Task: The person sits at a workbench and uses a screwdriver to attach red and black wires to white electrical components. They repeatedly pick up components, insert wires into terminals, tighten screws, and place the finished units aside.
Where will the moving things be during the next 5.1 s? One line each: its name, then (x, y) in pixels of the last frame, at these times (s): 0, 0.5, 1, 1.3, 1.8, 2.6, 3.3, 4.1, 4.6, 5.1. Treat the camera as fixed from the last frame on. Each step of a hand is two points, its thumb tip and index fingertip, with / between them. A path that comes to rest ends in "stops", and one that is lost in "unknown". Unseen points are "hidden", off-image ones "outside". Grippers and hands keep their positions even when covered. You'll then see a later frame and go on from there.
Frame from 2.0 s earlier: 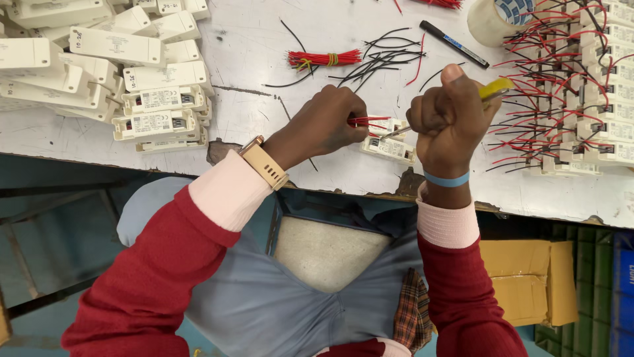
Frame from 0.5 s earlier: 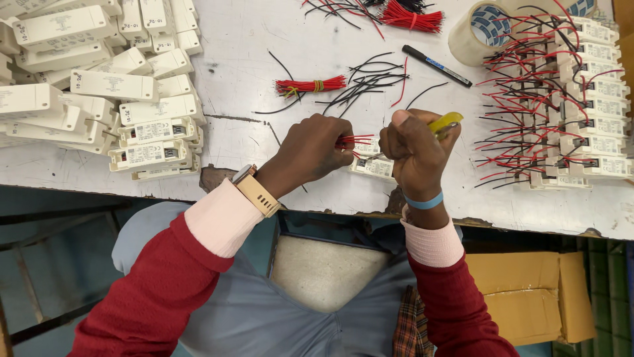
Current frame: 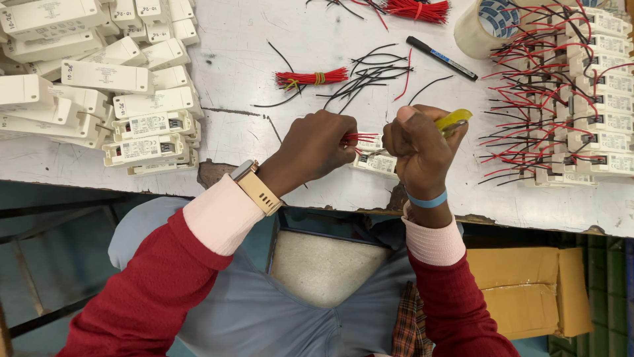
yellow-handled screwdriver: (420, 135) (420, 134) (422, 133) (422, 133) (416, 134) (444, 190) (403, 177) (418, 103) (424, 98) (431, 100)
small bunch of loose red wires: (351, 138) (350, 139) (352, 142) (351, 143) (348, 145) (308, 95) (322, 129) (256, 71) (237, 105) (237, 105)
single red wire: (355, 151) (355, 152) (357, 152) (358, 152) (357, 154) (316, 166) stops
single black wire: hidden hidden hidden hidden hidden hidden hidden hidden (348, 69) (324, 43)
left hand: (351, 154)/(344, 147) (351, 155)/(346, 147) (352, 156)/(348, 147) (356, 154)/(352, 147) (356, 154)/(351, 148) (326, 94)/(317, 89) (332, 134)/(328, 127) (265, 66)/(262, 63) (343, 83)/(346, 64) (321, 35)/(338, 35)
right hand: (410, 112)/(424, 143) (412, 112)/(421, 141) (414, 112)/(423, 139) (414, 114)/(420, 137) (408, 111)/(423, 141) (410, 164)/(427, 183) (355, 172)/(366, 157) (386, 105)/(375, 87) (383, 93)/(393, 75) (383, 100)/(386, 92)

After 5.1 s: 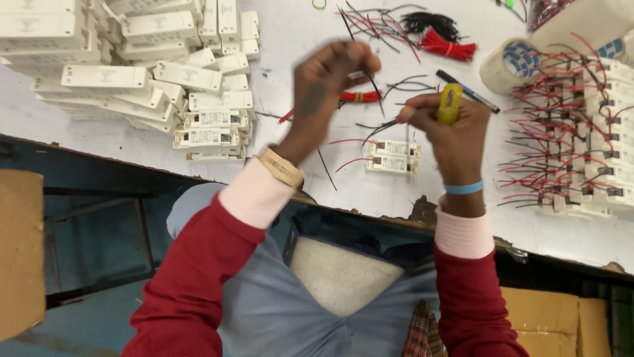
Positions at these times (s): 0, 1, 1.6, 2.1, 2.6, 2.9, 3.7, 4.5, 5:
yellow-handled screwdriver: (446, 114) (423, 116) (417, 113) (413, 116) (416, 116) (415, 118) (420, 127) (412, 138) (442, 145)
single black wire: (363, 61) (362, 138) (365, 143) (366, 143) (365, 144) (365, 144) (356, 124) stops
left hand: (362, 55)/(374, 57) (363, 144)/(357, 143) (362, 145)/(355, 143) (365, 147)/(358, 144) (359, 143)/(354, 143) (363, 146)/(357, 143) (361, 151)/(363, 153) (355, 156)/(351, 155) (358, 161)/(349, 154)
right hand: (405, 112)/(408, 106) (458, 83)/(436, 124) (437, 83)/(426, 124) (429, 86)/(419, 118) (432, 86)/(424, 118) (430, 87)/(425, 119) (456, 98)/(431, 138) (426, 109)/(420, 137) (480, 121)/(453, 145)

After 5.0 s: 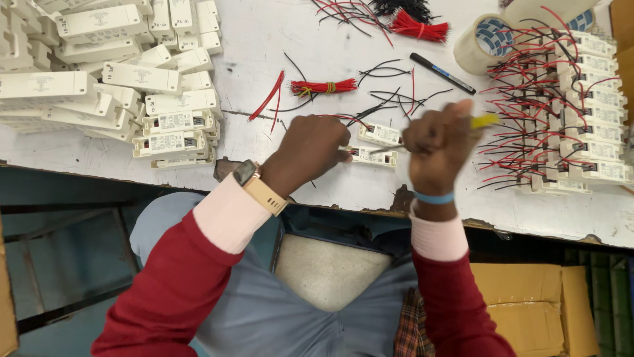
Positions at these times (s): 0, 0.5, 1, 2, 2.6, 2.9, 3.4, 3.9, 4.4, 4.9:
yellow-handled screwdriver: (434, 137) (430, 168) (416, 171) outside outside outside (444, 202) (413, 185) (412, 193) (411, 199)
white electrical component: (379, 135) (391, 144) (385, 145) outside hidden hidden hidden hidden hidden hidden
white electrical component: (372, 157) (383, 163) (387, 162) outside hidden hidden hidden hidden hidden hidden
white electrical component: hidden hidden hidden hidden hidden hidden hidden hidden (148, 79) (334, 120)
left hand: (347, 156)/(338, 149) (359, 124)/(365, 114) (354, 138)/(359, 138) (392, 192)/(389, 185) (381, 201)/(379, 194) (380, 198)/(379, 192) (354, 130)/(354, 126) (239, 109)/(245, 89) (155, 82)/(162, 64) (312, 120)/(330, 74)
right hand: (472, 109)/(445, 135) (392, 148)/(398, 134) (366, 170)/(389, 143) (632, 211)/outside (617, 204)/(625, 152) outside (397, 196)/(413, 184) (372, 173)/(391, 176) (366, 177)/(384, 179) (365, 185)/(381, 187)

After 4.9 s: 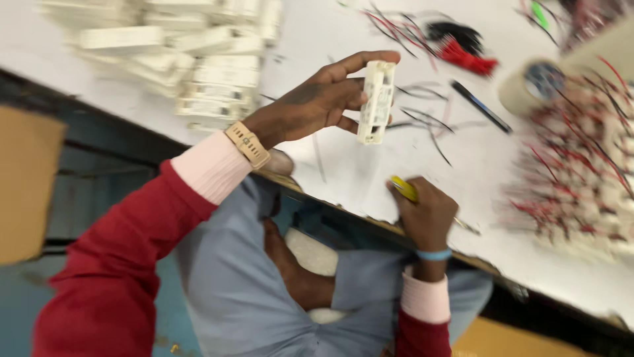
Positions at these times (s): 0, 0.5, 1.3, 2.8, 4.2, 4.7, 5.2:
yellow-handled screwdriver: (433, 205) (435, 204) (431, 196) (420, 203) (440, 199) (427, 191) (429, 196)
white electrical component: (376, 102) (368, 166) (370, 159) (371, 167) (405, 191) (397, 182) (396, 184)
white electrical component: hidden hidden (224, 108) (385, 160) (408, 175) (401, 167) (399, 168)
white electrical component: hidden hidden (232, 91) (398, 152) (408, 159) (403, 151) (402, 153)
single black wire: hidden hidden hidden hidden (401, 89) (370, 133) (376, 145)
left hand: (356, 94)/(383, 58) (353, 168)/(365, 140) (224, 126)/(234, 89) (355, 165)/(367, 121) (407, 92)/(403, 94) (355, 124)/(351, 123) (365, 140)/(376, 132)
right hand: (390, 182)/(405, 188) (398, 187)/(409, 187) (388, 182)/(403, 181) (373, 184)/(402, 160) (420, 201)/(409, 153) (409, 194)/(403, 146) (408, 197)/(404, 148)

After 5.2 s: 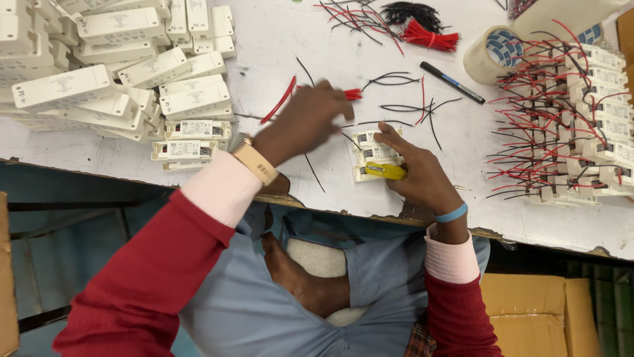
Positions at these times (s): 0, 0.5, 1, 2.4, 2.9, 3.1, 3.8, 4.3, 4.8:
yellow-handled screwdriver: (411, 177) (425, 169) (419, 86) (408, 96) (400, 101) (411, 98) (440, 124) (411, 126) (398, 125)
single black wire: (347, 135) (351, 119) (361, 117) (372, 87) (332, 83) (352, 121) stops
single black wire: hidden hidden hidden hidden hidden hidden (366, 110) (363, 143) (360, 139)
left hand: (334, 132)/(343, 121) (348, 129)/(344, 125) (352, 130)/(346, 129) (355, 130)/(349, 127) (359, 132)/(354, 129) (354, 120)/(346, 121) (350, 125)/(343, 116) (348, 148)/(342, 141) (351, 148)/(347, 138)
right hand: (391, 182)/(376, 133) (398, 175)/(400, 145) (484, 53)/(436, 94) (446, 90)/(412, 106) (424, 98)/(402, 111) (458, 87)/(418, 105) (508, 126)/(445, 133) (450, 119)/(416, 132) (414, 128)/(400, 135)

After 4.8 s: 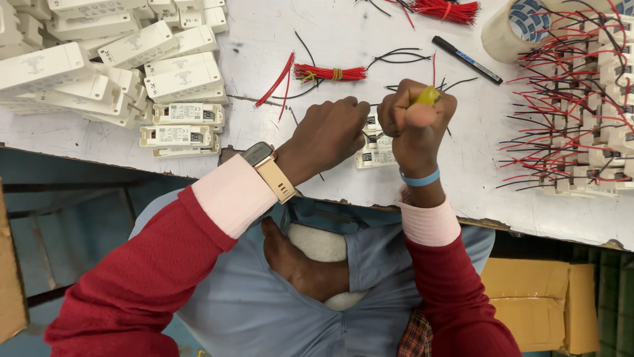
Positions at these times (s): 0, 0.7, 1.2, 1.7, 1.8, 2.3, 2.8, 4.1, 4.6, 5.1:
yellow-handled screwdriver: (410, 113) (424, 109) (427, 113) (436, 116) (448, 120) (421, 125) (412, 127) (473, 158) (470, 177) (468, 184)
small bunch of loose red wires: (279, 81) (279, 81) (279, 81) (279, 81) (279, 81) (279, 81) (279, 81) (289, 76) (302, 61) (294, 60)
single black wire: (365, 136) (367, 138) (366, 137) (367, 112) stops
single black wire: hidden hidden hidden hidden (316, 86) (361, 147) stops
left hand: (359, 135)/(354, 124) (360, 139)/(356, 131) (362, 140)/(353, 132) (313, 101)/(313, 100) (313, 95)/(320, 92) (356, 151)/(351, 150) (354, 153)/(352, 149) (297, 70)/(281, 70) (294, 74)/(293, 72) (289, 57)/(289, 55)
right hand: (428, 118)/(411, 123) (467, 104)/(431, 118) (472, 109)/(433, 120) (502, 105)/(446, 120) (518, 111)/(454, 125) (469, 117)/(428, 130) (439, 128)/(411, 137) (509, 128)/(483, 165) (475, 145)/(473, 183) (479, 148)/(474, 182)

